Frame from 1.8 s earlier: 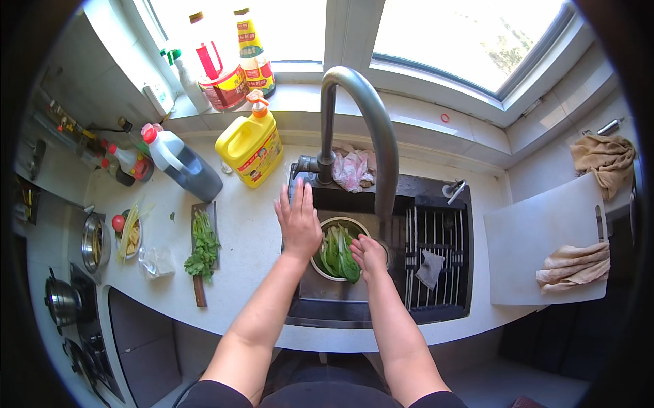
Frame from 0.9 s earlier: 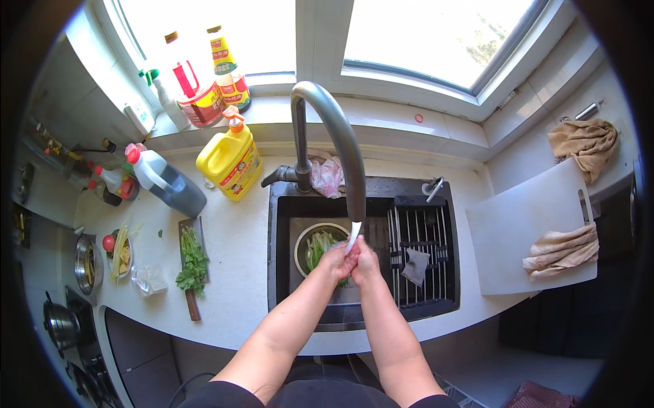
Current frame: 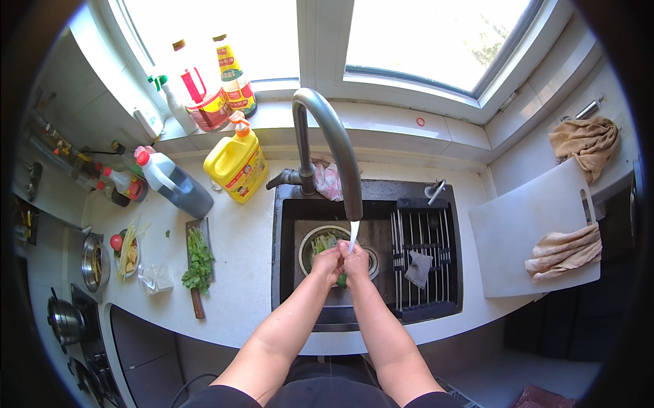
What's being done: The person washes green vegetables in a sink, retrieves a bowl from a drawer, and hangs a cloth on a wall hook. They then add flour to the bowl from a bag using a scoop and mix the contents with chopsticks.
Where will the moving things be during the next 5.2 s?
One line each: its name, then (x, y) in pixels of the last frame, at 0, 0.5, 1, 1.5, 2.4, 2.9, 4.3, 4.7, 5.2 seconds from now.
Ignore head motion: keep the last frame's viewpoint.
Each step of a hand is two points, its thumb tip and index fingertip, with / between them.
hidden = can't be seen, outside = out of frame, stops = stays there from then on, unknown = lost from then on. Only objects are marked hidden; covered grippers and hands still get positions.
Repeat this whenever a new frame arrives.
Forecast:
bunch of leafy herbs: (198, 262) (198, 262) (198, 262) (198, 262) (198, 262) (198, 262) (198, 262) (203, 246) (251, 254)
left hand: (342, 247)/(344, 244) (286, 190)/(276, 184) (286, 191)/(282, 183) (273, 184)/(272, 177) (322, 218)/(305, 202) (331, 277)/(315, 265) (193, 312)/(191, 302) (182, 244)/(204, 243) (219, 236)/(252, 234)
right hand: (339, 244)/(338, 242) (348, 253)/(346, 253) (351, 245)/(351, 240) (354, 250)/(355, 245) (335, 240)/(331, 237) (340, 274)/(346, 262) (225, 265)/(235, 255) (211, 246)/(219, 234) (253, 244)/(264, 233)

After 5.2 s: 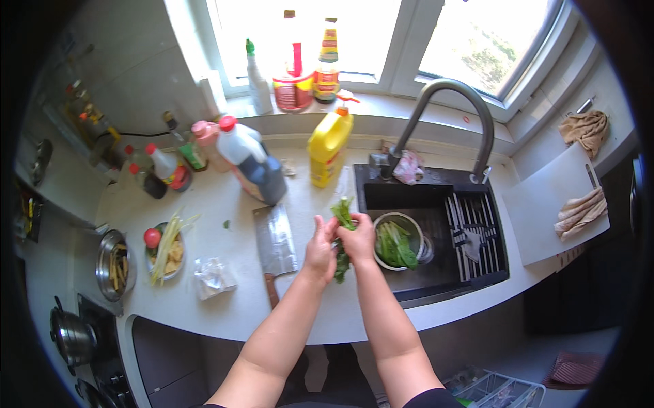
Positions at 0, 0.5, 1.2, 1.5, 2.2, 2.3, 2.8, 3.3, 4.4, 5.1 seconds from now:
bunch of leafy herbs: (342, 237) (395, 250) stops
dish drawer: hidden hidden hidden hidden (225, 323) (224, 327) (219, 359) (217, 367) stops
yellow bowl with dark rim: hidden hidden hidden hidden hidden hidden hidden (198, 332) (213, 315) outside
left hand: (314, 217)/(339, 217) (382, 222)/(386, 236) (316, 272)/(328, 271) (211, 336)/(217, 342) (177, 317)/(200, 311) (178, 322)/(203, 320) (180, 367)/(210, 375) (191, 380)/(204, 379) (210, 311)/(210, 307) (210, 382)/(216, 384)
right hand: (340, 227)/(349, 216) (397, 244)/(404, 234) (379, 265)/(380, 259) (255, 351)/(253, 350) (267, 330)/(244, 317) (269, 338)/(244, 329) (253, 381)/(253, 384) (235, 381)/(236, 383) (208, 308)/(226, 300) outside/(261, 399)

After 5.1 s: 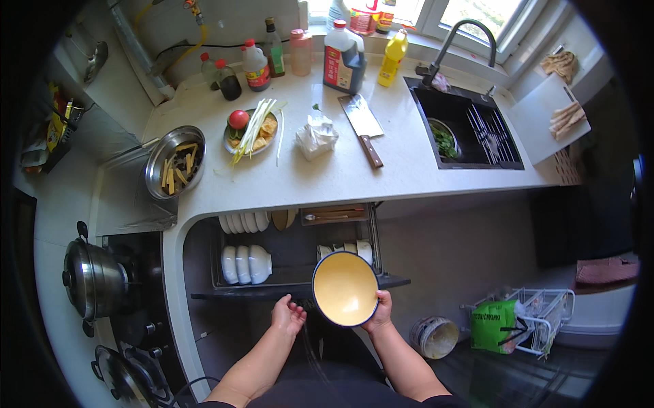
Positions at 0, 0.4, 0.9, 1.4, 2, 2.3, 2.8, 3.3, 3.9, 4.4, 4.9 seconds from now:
dish drawer: (296, 265) (296, 265) (296, 222) (290, 209) hidden hidden hidden hidden hidden hidden hidden
yellow bowl with dark rim: (345, 290) (321, 268) (347, 243) (357, 221) (422, 148) (467, 131) (471, 103) (460, 104) (470, 119) (474, 110) (473, 117)
left hand: (285, 288)/(288, 295) (287, 264)/(301, 262) (251, 222)/(279, 230) (248, 201)/(277, 203) (367, 180)/(358, 183) (433, 131)/(422, 115) (417, 90)/(408, 76) (429, 77)/(410, 71) (454, 120)/(449, 126) (460, 131)/(461, 108) (464, 134)/(469, 111)
right hand: (376, 290)/(355, 281) (347, 276)/(333, 265) (356, 252)/(355, 248) (367, 240)/(365, 232) (428, 172)/(419, 163) (470, 146)/(467, 145) (477, 118)/(473, 117) (468, 120)/(458, 116) (477, 135)/(464, 131) (461, 136)/(465, 130) (470, 129)/(471, 119)

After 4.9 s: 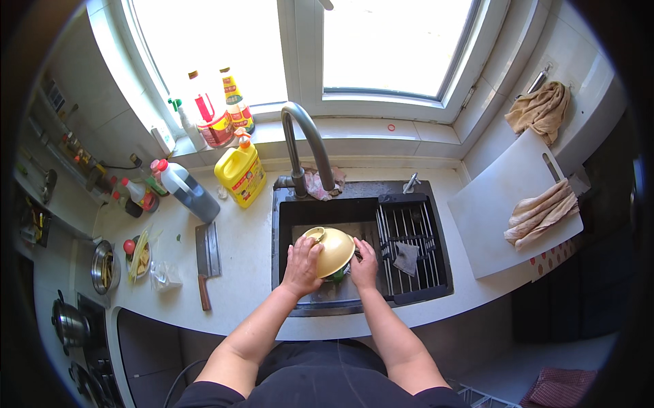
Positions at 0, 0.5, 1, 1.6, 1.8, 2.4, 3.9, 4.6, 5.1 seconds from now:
yellow bowl with dark rim: (329, 252) (338, 268) (342, 262) (443, 287) (449, 290) stops
beige cloth: (541, 214) (541, 214) (541, 214) (541, 214) (541, 214) (541, 206) (562, 131) (555, 142) (561, 106)
left hand: (320, 272)/(322, 245) (329, 287)/(334, 260) (333, 280)/(326, 253) (423, 290)/(421, 284) (431, 293)/(428, 288) (519, 220)/(521, 223) (547, 99)/(555, 84) (564, 141)/(576, 113) (545, 68)/(550, 67)
right hand: (350, 253)/(355, 238) (364, 259)/(360, 253) (367, 265)/(374, 248) (506, 260)/(513, 257) (515, 239)/(525, 237) (530, 225)/(517, 225) (575, 160)/(565, 129) (566, 141)/(551, 108) (577, 102)/(579, 91)

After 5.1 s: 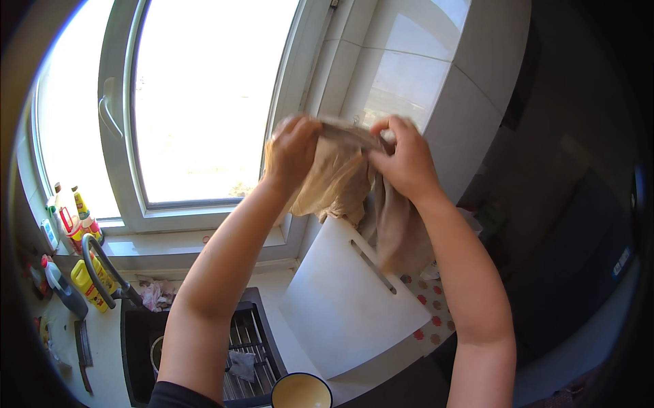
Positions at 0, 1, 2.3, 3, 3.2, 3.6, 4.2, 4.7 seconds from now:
yellow bowl with dark rim: (301, 394) (301, 394) (301, 394) (260, 373) (285, 390) (406, 381) (450, 307) (460, 260)
beige cloth: (347, 168) (352, 194) (358, 212) stops
left hand: (311, 128)/(315, 123) (345, 133)/(349, 126) (296, 302)/(292, 293) (226, 370)/(225, 358) (253, 392)/(253, 380) (392, 387)/(387, 384) (439, 302)/(439, 305) (446, 264)/(441, 265)
right hand: (373, 150)/(376, 132) (366, 156)/(375, 135) (350, 333)/(362, 319) (283, 381)/(298, 365) (307, 385)/(314, 373) (421, 380)/(422, 388) (461, 308)/(456, 316) (474, 255)/(473, 252)

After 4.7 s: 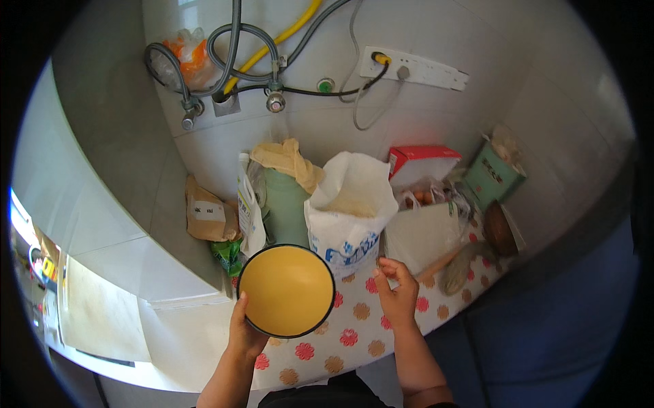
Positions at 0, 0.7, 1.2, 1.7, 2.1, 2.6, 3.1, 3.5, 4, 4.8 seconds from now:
yellow bowl with dark rim: (286, 291) (294, 281) (291, 267) (293, 269) (296, 270) (294, 270) (296, 265) (299, 272) (322, 259) (315, 269)
flour scoop: hidden (349, 212) (349, 212) (337, 216) (339, 215) (339, 218) (350, 205) (361, 193) (375, 188) (320, 243)
left hand: (243, 292)/(267, 283) (256, 290)/(272, 279) (253, 278)/(270, 268) unknown
right hand: (374, 272)/(379, 263) (384, 268)/(383, 264) (359, 210)/(360, 208) (351, 220)/(347, 211) (364, 215)/(363, 214) (330, 220)/(335, 191) (353, 200)/(360, 211) (379, 189)/(386, 200) (403, 205)/(407, 223) (363, 266)/(378, 265)

